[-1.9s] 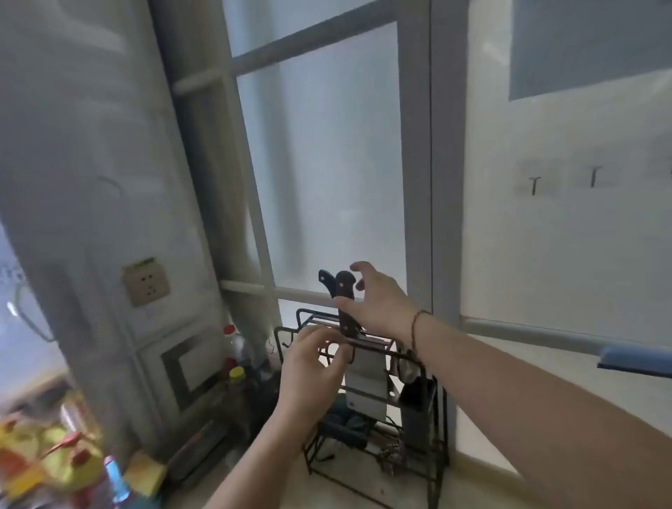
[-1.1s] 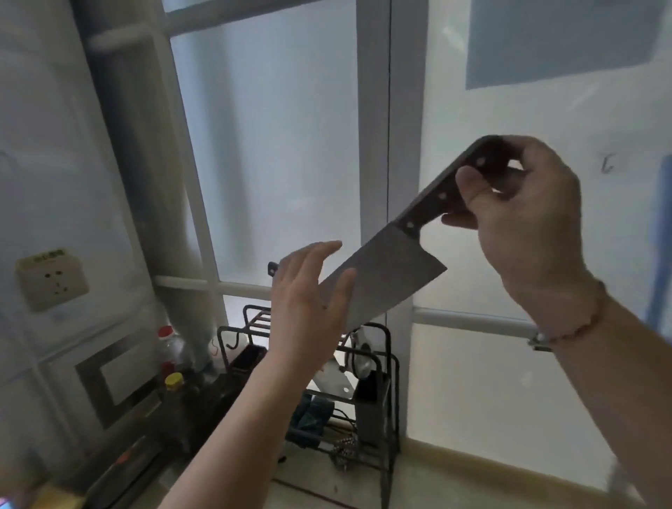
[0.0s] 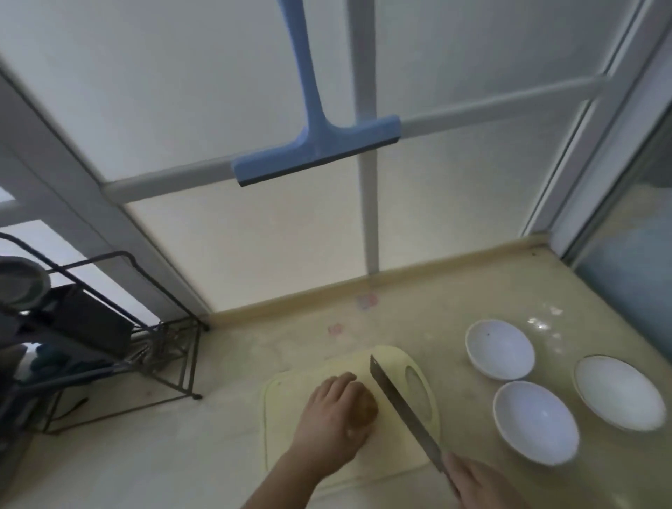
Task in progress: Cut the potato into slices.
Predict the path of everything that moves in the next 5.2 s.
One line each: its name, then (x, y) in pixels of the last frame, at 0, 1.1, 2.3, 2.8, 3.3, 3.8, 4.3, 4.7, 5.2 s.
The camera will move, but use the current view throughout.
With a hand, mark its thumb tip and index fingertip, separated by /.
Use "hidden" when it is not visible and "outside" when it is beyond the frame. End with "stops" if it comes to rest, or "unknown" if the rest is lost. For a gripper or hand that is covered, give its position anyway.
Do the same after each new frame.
cleaver with dark wooden handle: (414, 422) (377, 436) (358, 423) (363, 435) (357, 427) (352, 415) (356, 437) (355, 431) (340, 412)
brown potato: (357, 407) (344, 423) (342, 423) stops
left hand: (374, 427)/(369, 388) (360, 434)/(345, 415) (357, 438)/(346, 415) (355, 436)/(342, 416) (355, 433)/(341, 416) (352, 440)/(338, 416) stops
right hand: (443, 486)/(435, 448) (397, 445)/(427, 489) (374, 429)/(400, 470) (393, 434)/(403, 488) (377, 429)/(395, 477) (369, 423)/(394, 463) (373, 436)/(395, 489) (375, 429)/(403, 486) (351, 412)/(362, 463)

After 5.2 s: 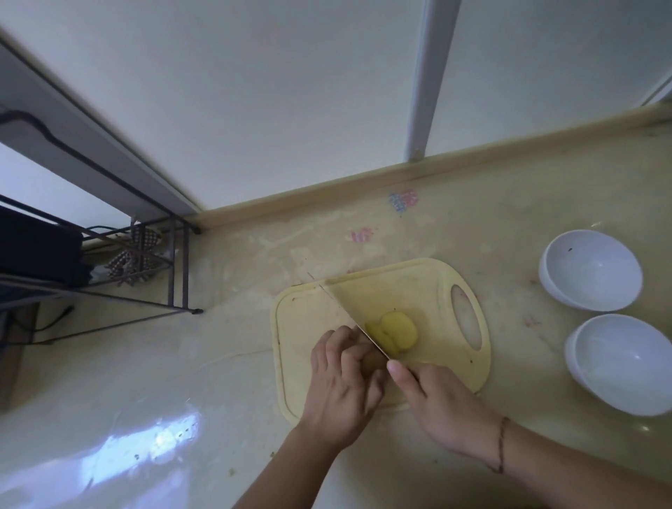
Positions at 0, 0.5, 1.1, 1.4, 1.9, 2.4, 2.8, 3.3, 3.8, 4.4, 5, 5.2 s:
cleaver with dark wooden handle: (366, 334) (377, 351) (379, 361) (359, 338) (369, 347) (376, 365) (376, 366) (356, 341) (363, 347) (378, 368) (367, 351) (355, 336)
brown potato: (366, 352) (366, 351) (367, 351) (369, 350) (366, 352) (370, 352) (371, 350) (372, 348) (372, 346) (376, 344) stops
left hand: (379, 368)/(364, 344) (377, 373)/(361, 346) (382, 372)/(364, 342) (383, 368)/(365, 349) (362, 378)/(359, 353) (368, 376)/(361, 349) (370, 373)/(363, 348) (372, 374)/(361, 353) (365, 379)/(354, 352) (371, 373)/(365, 350) (369, 375)/(366, 358) (370, 373)/(366, 357)
right hand: (394, 355)/(398, 398) (415, 387)/(452, 440) (427, 403)/(424, 438) (385, 364)/(388, 410) (409, 385)/(441, 432) (424, 418)/(444, 463) (435, 424)/(449, 465) (376, 368)/(377, 403) (403, 386)/(427, 432) (424, 411)/(451, 466) (397, 384)/(427, 439) (377, 367)/(381, 410)

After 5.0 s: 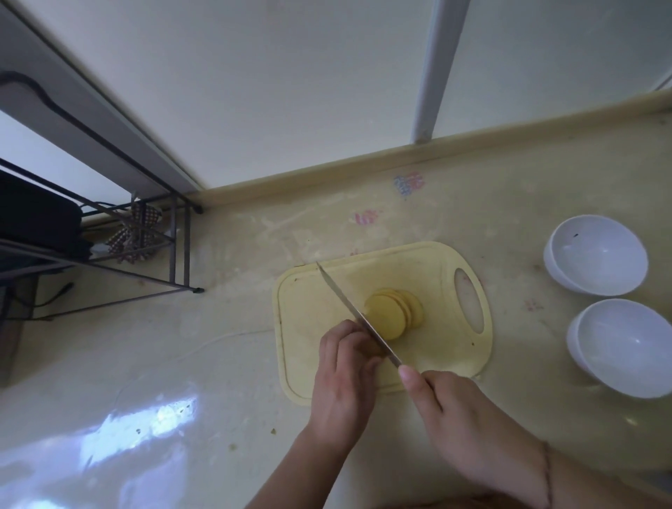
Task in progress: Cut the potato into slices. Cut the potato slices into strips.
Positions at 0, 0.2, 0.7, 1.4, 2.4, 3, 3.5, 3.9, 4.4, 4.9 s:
cleaver with dark wooden handle: (371, 330) (359, 316) (368, 321) (373, 334) (357, 316) (419, 288) (494, 316) (477, 310) (450, 312) (467, 312)
brown potato: (378, 323) (380, 323) (378, 326) (381, 323) (382, 322) (380, 326) (398, 312) (340, 302) (329, 306) (310, 308)
left hand: (371, 354)/(369, 337) (373, 353)/(369, 337) (368, 355)/(357, 332) (373, 351)/(360, 338) (368, 348)/(358, 335) (393, 356)/(363, 320) (419, 330)/(405, 290) (361, 320)/(349, 280) (355, 321)/(348, 292) (387, 300)/(389, 282)
right hand: (401, 362)/(429, 415) (380, 346)/(382, 389) (409, 359)/(433, 411) (414, 370)/(443, 426) (389, 347)/(399, 395) (455, 320)/(472, 389) (533, 364)/(538, 427) (514, 356)/(521, 412) (486, 354)/(498, 407) (499, 354)/(508, 411)

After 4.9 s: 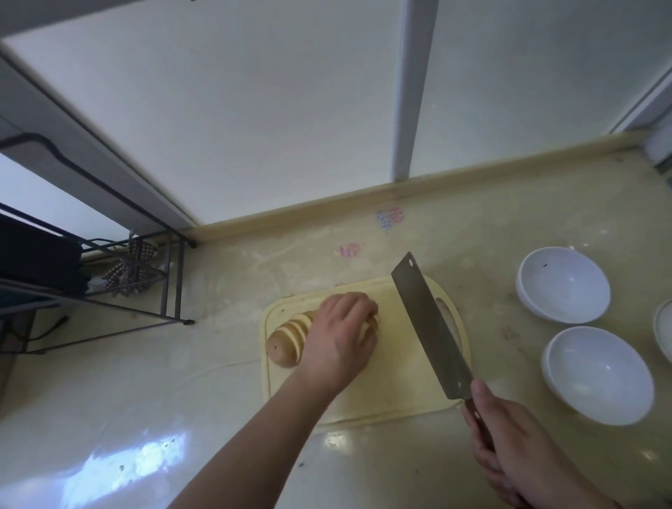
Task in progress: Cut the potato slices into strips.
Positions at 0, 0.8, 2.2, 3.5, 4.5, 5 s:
cleaver with dark wooden handle: (438, 341) (426, 368) (414, 377) (451, 368) (440, 360) (423, 372)
potato end piece with brown skin: (369, 325) (402, 360) (397, 360) (401, 358) (403, 347) (402, 349)
left hand: (368, 330)/(369, 312) (400, 368)/(405, 358) (394, 371)/(397, 369) (411, 363)/(412, 343) (414, 360)/(401, 342) (395, 360)/(402, 348)
right hand: (466, 382)/(479, 439) (457, 402)/(483, 454) (450, 415)/(476, 467) (486, 410)/(504, 471) (470, 397)/(486, 449) (456, 411)/(488, 463)

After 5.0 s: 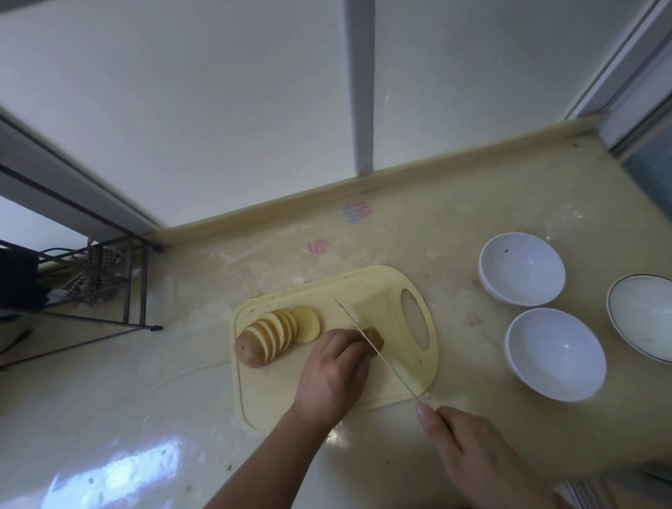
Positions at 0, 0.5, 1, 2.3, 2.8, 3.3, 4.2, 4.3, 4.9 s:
cleaver with dark wooden handle: (386, 363) (376, 349) (380, 351) (425, 341) (435, 344) (387, 372) (390, 367) (391, 367) (374, 368)
potato end piece with brown skin: (371, 341) (368, 335) (365, 342) (381, 347) (378, 319) (367, 313) stops
yellow potato slice: (306, 324) (306, 324) (306, 324) (306, 324) (306, 324) (310, 325) (341, 352) (340, 352) (348, 347)
left hand: (364, 352)/(369, 340) (367, 350)/(372, 343) (359, 352)/(359, 349) (397, 362)/(391, 318) (397, 327)/(382, 296) (322, 342)/(311, 310) (348, 379)/(339, 351) (339, 374)/(333, 345) (356, 368)/(358, 356)
right hand: (418, 399)/(449, 447) (400, 379)/(417, 424) (413, 386)/(433, 432) (459, 388)/(451, 434) (434, 389)/(425, 428) (492, 404)/(506, 474) (422, 400)/(434, 440) (419, 392)/(432, 437) (405, 405)/(428, 446)

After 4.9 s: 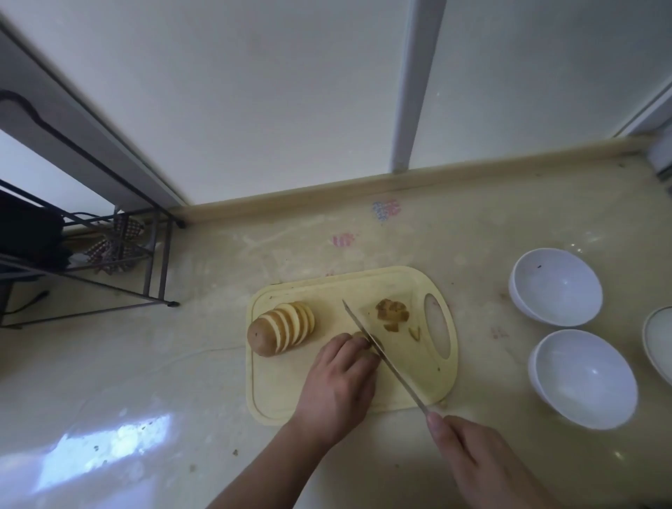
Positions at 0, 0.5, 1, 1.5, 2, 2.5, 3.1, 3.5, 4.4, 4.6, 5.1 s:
cleaver with dark wooden handle: (395, 370) (408, 400) (375, 349) (387, 381) (368, 356) (373, 378) (358, 348) (380, 350) (418, 354) (419, 358) (428, 370)
yellow potato slice: (368, 346) (369, 346) (364, 352) (362, 355) (363, 355) (356, 358) (357, 358) (360, 353) (364, 346) (366, 349) (370, 355)
left hand: (373, 368)/(376, 356) (371, 367)/(375, 357) (368, 367)/(369, 359) (365, 368)/(366, 364) (366, 366)/(367, 362) (358, 368)/(360, 366) (359, 369)/(362, 365) (363, 370)/(352, 349) (385, 362)/(358, 303) (380, 369)/(365, 321) (351, 366)/(390, 336)
right hand: (426, 412)/(444, 456) (434, 421)/(432, 449) (411, 384)/(430, 432) (417, 418)/(429, 449) (404, 395)/(412, 438) (423, 426)/(416, 458) (386, 382)/(401, 431) (416, 393)/(435, 437) (458, 404)/(460, 451) (461, 408)/(473, 456) (462, 414)/(469, 471)

